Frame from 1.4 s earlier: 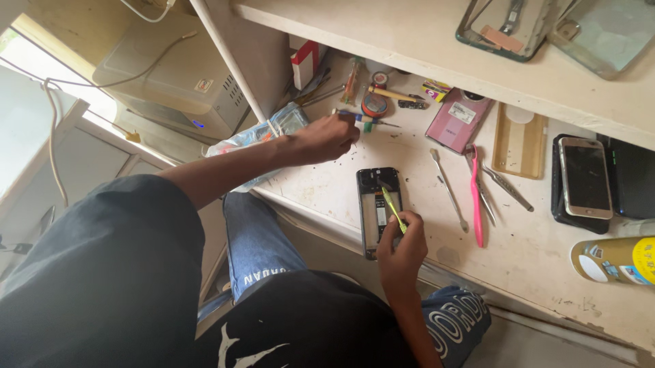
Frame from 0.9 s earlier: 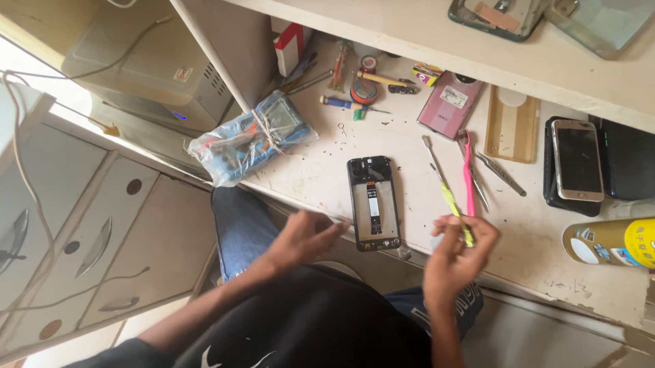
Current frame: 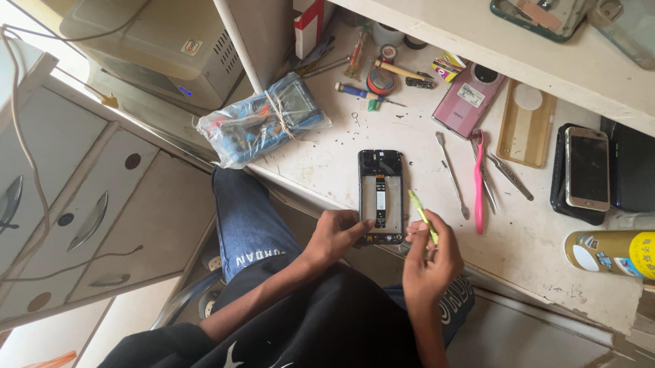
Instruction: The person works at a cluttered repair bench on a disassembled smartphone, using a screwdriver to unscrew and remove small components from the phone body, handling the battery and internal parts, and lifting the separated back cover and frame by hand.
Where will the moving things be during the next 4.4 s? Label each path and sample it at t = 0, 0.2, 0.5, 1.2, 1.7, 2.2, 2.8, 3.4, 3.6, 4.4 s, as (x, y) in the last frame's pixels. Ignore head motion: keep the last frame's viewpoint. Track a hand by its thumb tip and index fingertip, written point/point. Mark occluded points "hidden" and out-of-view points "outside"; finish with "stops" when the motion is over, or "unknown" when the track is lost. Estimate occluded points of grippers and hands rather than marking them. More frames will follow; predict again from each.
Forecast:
yellow-green handled tool: (423, 215) (403, 208) (401, 199) (480, 188) (447, 197) (416, 205) stops
metal spudger: (452, 175) (452, 175) (452, 175) (452, 175) (452, 175) (465, 148) (484, 155) (395, 199) (394, 195) (371, 196)
left hand: (372, 221)/(369, 231) (370, 221)/(366, 231) (370, 219)/(368, 229) (361, 219)/(364, 214) (360, 217)/(358, 212) (361, 215)/(361, 211) (361, 217)/(366, 218) stops
right hand: (424, 224)/(426, 212) (408, 223)/(411, 210) (407, 218)/(411, 204) (485, 211)/(489, 193) (454, 167)/(464, 164) (464, 146)/(473, 150) (476, 154)/(477, 141) (401, 208)/(402, 202) (403, 204)/(405, 205) (383, 219)/(386, 207)

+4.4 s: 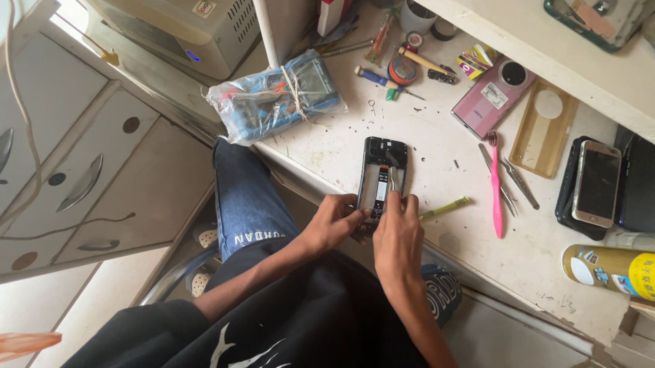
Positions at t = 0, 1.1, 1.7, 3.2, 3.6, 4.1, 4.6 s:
metal spudger: (393, 190) (378, 188) (382, 182) (419, 120) (502, 157) (491, 174) (518, 168)
black motherboard and camera cover: (386, 152) (386, 152) (386, 152) (406, 128) (470, 148) (457, 156) (477, 159)
right hand: (387, 212)/(391, 200) (386, 198)/(391, 194) (405, 188)/(408, 190) (402, 138)/(414, 139) (469, 160)/(472, 170) (460, 168)/(468, 181) (474, 173)/(474, 186)

